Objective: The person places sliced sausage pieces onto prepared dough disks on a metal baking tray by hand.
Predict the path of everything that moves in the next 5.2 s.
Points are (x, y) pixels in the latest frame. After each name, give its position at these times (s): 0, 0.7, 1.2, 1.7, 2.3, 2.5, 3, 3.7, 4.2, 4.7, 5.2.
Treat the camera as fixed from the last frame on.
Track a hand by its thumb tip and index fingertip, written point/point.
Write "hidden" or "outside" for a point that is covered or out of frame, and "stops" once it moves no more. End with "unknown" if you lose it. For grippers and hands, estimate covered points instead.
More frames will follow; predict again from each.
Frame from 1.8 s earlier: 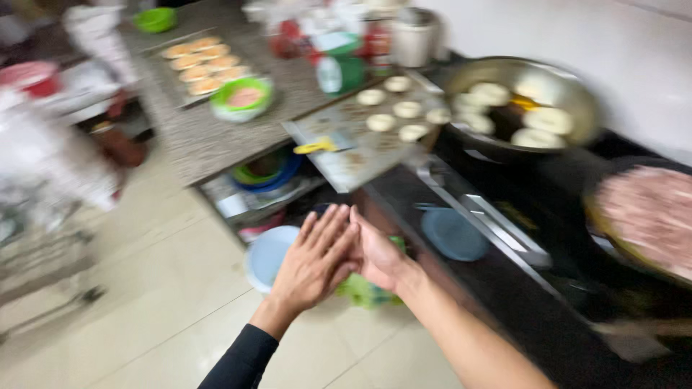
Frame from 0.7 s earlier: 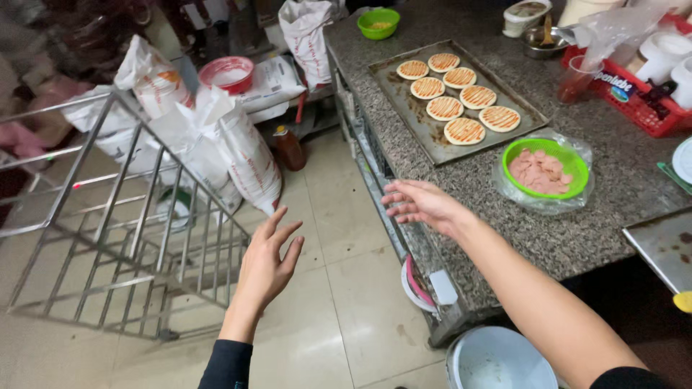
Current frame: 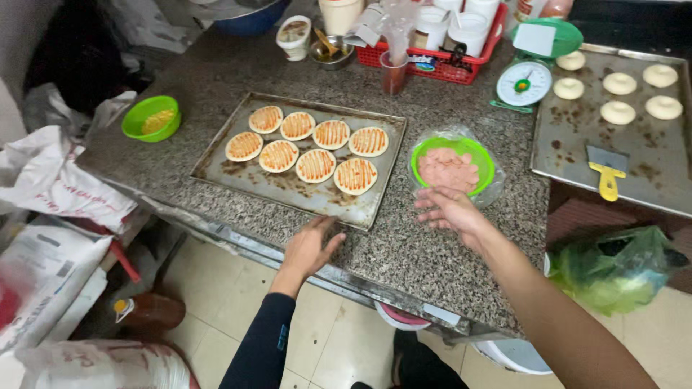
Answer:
green plastic colander of sausage slices: (453, 166) (453, 166) (453, 166) (401, 175) (407, 178) (407, 177) (404, 175) (402, 166) stops
metal baking tray with sauced dough disks: (303, 158) (295, 135) (270, 124) stops
handful of pink sausage slices: hidden hidden hidden hidden hidden hidden (417, 176) (419, 183) (391, 159) (349, 145) (342, 137)
left hand: (342, 236)/(333, 217) (315, 220)/(306, 210) (338, 154)/(323, 159) (368, 160)/(369, 141) (368, 170)/(373, 151) (368, 170)/(373, 151) (369, 168)/(373, 147) (365, 154)/(372, 145) (361, 145)/(373, 134) (339, 136)/(338, 142) (323, 123)/(334, 113)
right hand: (429, 194)/(419, 196) (429, 172)/(423, 172) (414, 174)/(425, 164) (385, 160)/(407, 159) (383, 160)/(408, 159) (383, 165)/(401, 161) (412, 180)/(419, 164) (424, 168)/(420, 171) (391, 152)/(391, 148) (351, 142)/(351, 141) (345, 135)/(348, 134)

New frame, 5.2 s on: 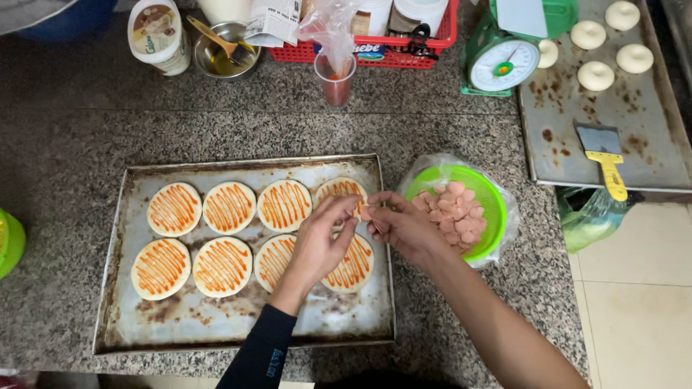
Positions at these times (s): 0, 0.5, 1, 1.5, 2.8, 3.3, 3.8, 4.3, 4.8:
handful of pink sausage slices: (368, 213) (357, 212) (370, 205) (374, 198) (359, 218) (374, 205) (369, 207) (364, 207) (363, 210)
pink sausage slice: hidden (349, 207) hidden hidden (342, 184) stops
pink sausage slice: hidden hidden hidden hidden (347, 209) (344, 194) (343, 195) hidden hidden
left hand: (353, 221)/(359, 199) (342, 207)/(341, 199) (322, 190)/(320, 194) (337, 184)/(333, 190) (340, 207)/(338, 206) (341, 192)/(340, 196) (340, 193)/(333, 198) (348, 193)/(350, 182) (345, 198)/(340, 196)
right hand: (372, 209)/(370, 203) (355, 206)/(349, 210) (374, 195)/(369, 197) (378, 191)/(373, 195) (358, 214)/(353, 211) (378, 200)/(371, 190) (370, 199)/(366, 204) (366, 200)/(363, 202) (364, 215)/(361, 199)

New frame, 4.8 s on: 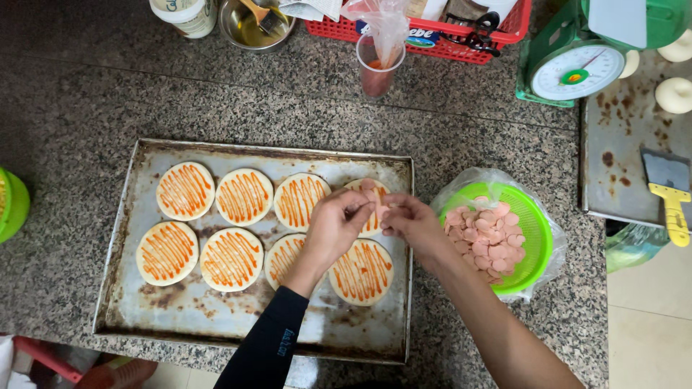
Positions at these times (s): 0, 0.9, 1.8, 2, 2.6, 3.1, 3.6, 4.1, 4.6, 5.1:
left hand: (373, 207)/(368, 203) (367, 204)/(357, 209) (365, 219)/(364, 219) (366, 219)/(357, 224) (382, 219)/(380, 213) (367, 213)/(368, 215) (368, 229)/(365, 229) (368, 218)/(357, 235) (350, 199)/(350, 198) (353, 184)/(350, 188)
right hand: (387, 220)/(385, 202) (396, 209)/(391, 206) (400, 216)/(398, 202) (400, 217)/(397, 204) (397, 210)/(391, 207) (399, 206)/(392, 208) (406, 206)/(401, 209) (404, 208)/(396, 211) (392, 207)/(385, 204) (397, 211)/(392, 199)

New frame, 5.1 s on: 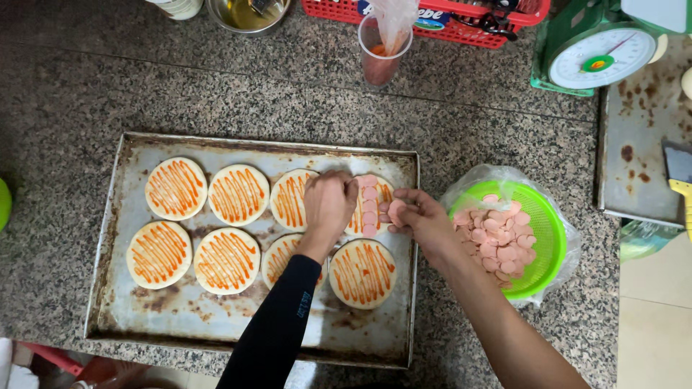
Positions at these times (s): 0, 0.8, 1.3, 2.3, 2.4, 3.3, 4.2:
handful of pink sausage slices: (396, 212) (390, 207) (385, 212) (396, 208) (395, 208) (376, 215) (384, 208)
left hand: (354, 181)/(350, 185) (353, 179)/(343, 185) (372, 206)/(373, 196) (344, 189)/(339, 192) (344, 190)/(338, 192) (365, 201)/(363, 199) (341, 199)/(334, 206)
right hand: (400, 208)/(395, 195) (399, 200)/(391, 194) (389, 202)/(382, 199) (402, 200)/(396, 195) (402, 199)/(396, 195) (377, 206)/(374, 195) (386, 204)/(381, 201)

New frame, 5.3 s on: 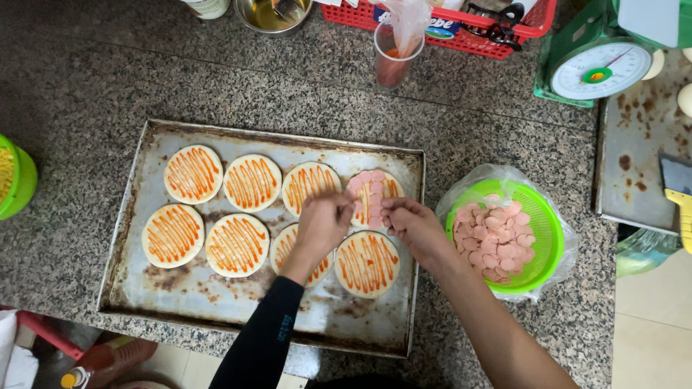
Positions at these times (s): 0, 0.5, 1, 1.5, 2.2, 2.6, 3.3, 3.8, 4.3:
handful of pink sausage slices: (388, 215) (394, 215) (396, 219) (380, 217) (396, 212) (399, 215) (404, 211) (560, 232) (588, 250)
left hand: (353, 207)/(351, 207) (350, 204)/(342, 211) (382, 232)/(393, 212) (372, 220)/(370, 212) (344, 207)/(336, 210) (362, 213)/(355, 218) (361, 208)/(351, 213) (450, 249)/(449, 237) (476, 296)/(491, 283)
right hand: (392, 217)/(384, 205) (393, 212)/(390, 207) (401, 195)/(392, 198) (386, 216)/(377, 212) (404, 211)/(396, 208) (403, 212)/(396, 210) (411, 208)/(402, 208) (568, 233)/(560, 230) (597, 249)/(581, 238)

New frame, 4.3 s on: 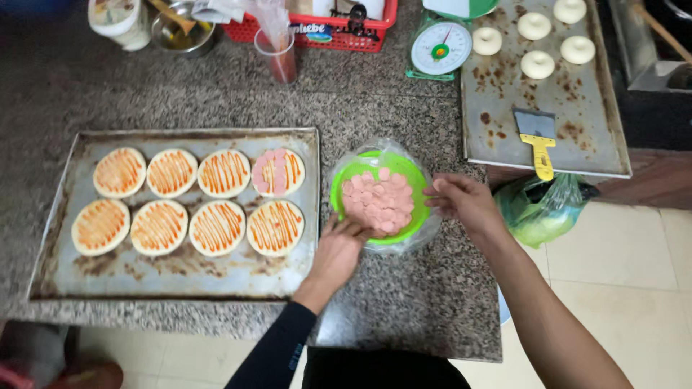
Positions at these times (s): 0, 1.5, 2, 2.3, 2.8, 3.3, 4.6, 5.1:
handful of pink sausage slices: (439, 186) (351, 196) (311, 189) (302, 190) (296, 189) (279, 185) hidden hidden
left hand: (359, 243)/(370, 230) (260, 217)/(264, 215) (257, 197)/(256, 199) (266, 197)/(263, 197) (251, 190)/(247, 196) (271, 186)/(267, 185) (262, 153)/(259, 160) (320, 189)/(316, 192)
right hand: (441, 182)/(435, 179) (349, 194)/(344, 196) (307, 186)/(306, 188) (300, 188)/(297, 191) (298, 187)/(292, 185) (281, 188)/(281, 187) (336, 161)/(330, 165) (370, 215)/(368, 185)

